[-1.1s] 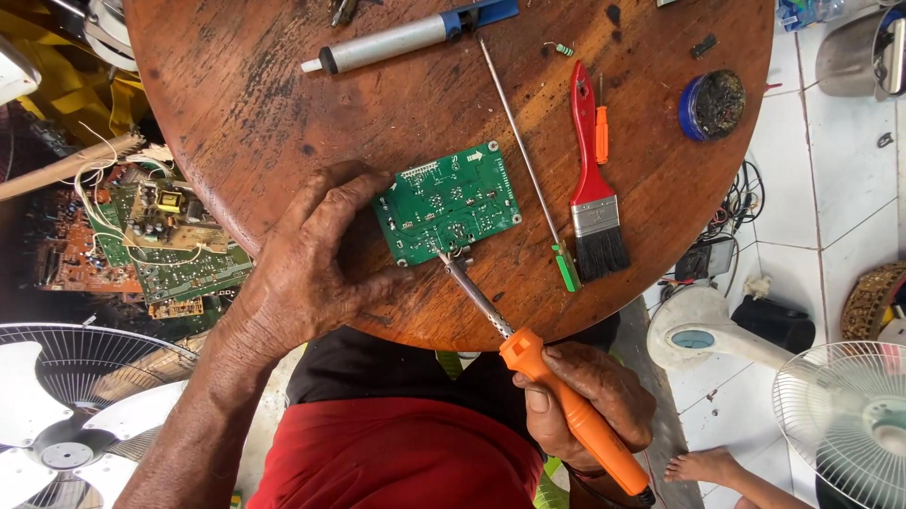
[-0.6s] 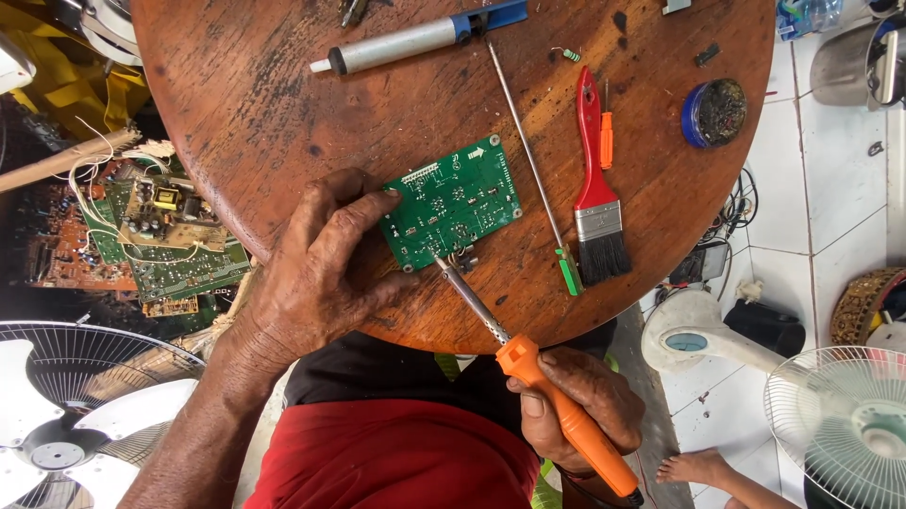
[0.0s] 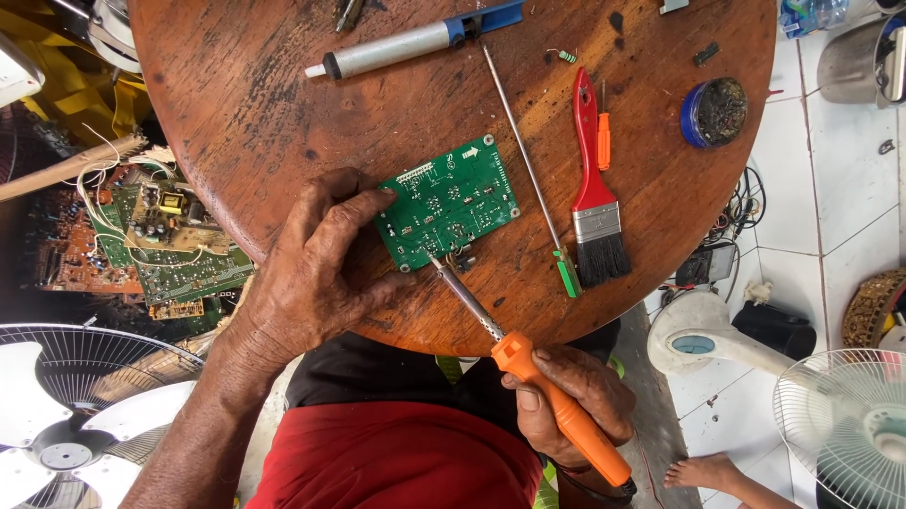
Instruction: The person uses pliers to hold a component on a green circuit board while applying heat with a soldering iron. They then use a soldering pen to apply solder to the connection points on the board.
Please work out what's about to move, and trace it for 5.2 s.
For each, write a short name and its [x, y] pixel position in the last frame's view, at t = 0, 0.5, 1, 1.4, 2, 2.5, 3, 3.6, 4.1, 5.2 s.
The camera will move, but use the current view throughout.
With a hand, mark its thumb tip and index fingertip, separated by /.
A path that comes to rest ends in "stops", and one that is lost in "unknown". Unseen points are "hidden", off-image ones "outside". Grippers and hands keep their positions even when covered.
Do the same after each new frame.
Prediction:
orange soldering iron: [532, 373] [533, 359] [541, 335] [536, 351] [522, 375] [519, 369] [523, 361] [523, 363] [504, 382] [520, 355]
left hand: [404, 279]/[387, 193] [409, 278]/[385, 189] [405, 275]/[384, 188] [406, 274]/[386, 187] [406, 274]/[385, 187] [408, 277]/[386, 187] [408, 276]/[384, 187] [407, 277]/[384, 188] [407, 276]/[385, 187] [376, 240]/[365, 151]
right hand: [528, 387]/[542, 359] [535, 375]/[544, 346] [553, 349]/[550, 325] [545, 368]/[549, 340] [521, 396]/[555, 376] [515, 388]/[532, 363] [527, 378]/[536, 347] [527, 381]/[537, 352] [501, 400]/[518, 374] [514, 368]/[530, 332]

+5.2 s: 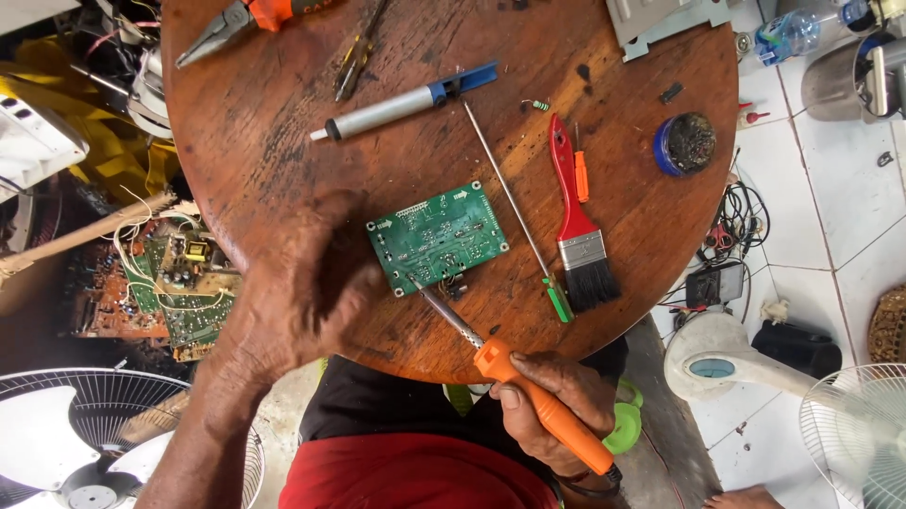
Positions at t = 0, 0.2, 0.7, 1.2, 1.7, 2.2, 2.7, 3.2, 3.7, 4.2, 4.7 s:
orange soldering iron: [511, 376] [508, 375] [510, 379] [515, 376] [521, 380] [521, 380] [524, 383] [546, 382] [538, 384] [535, 380] [529, 375]
blue and silver desoldering pump: [408, 103] [408, 103] [407, 48] [232, 181] [302, 186] [317, 193] [338, 208] [209, 233] [200, 230] [244, 217] [295, 213]
left hand: [371, 275]/[361, 199] [401, 176]/[392, 124] [403, 70]/[412, 14] [177, 183]/[266, 151] [291, 203]/[332, 155] [326, 213]/[347, 167] [348, 234]/[372, 196] [90, 302]/[264, 230] [119, 233]/[243, 235] [189, 234]/[258, 193] [273, 229]/[318, 194]
right hand: [506, 389]/[520, 354] [504, 395]/[520, 355] [505, 393]/[525, 360] [507, 387]/[523, 358] [514, 390]/[528, 362] [514, 391]/[528, 361] [516, 394]/[531, 360] [543, 390]/[556, 367] [535, 391]/[548, 367] [531, 392]/[545, 366] [526, 386]/[540, 357]

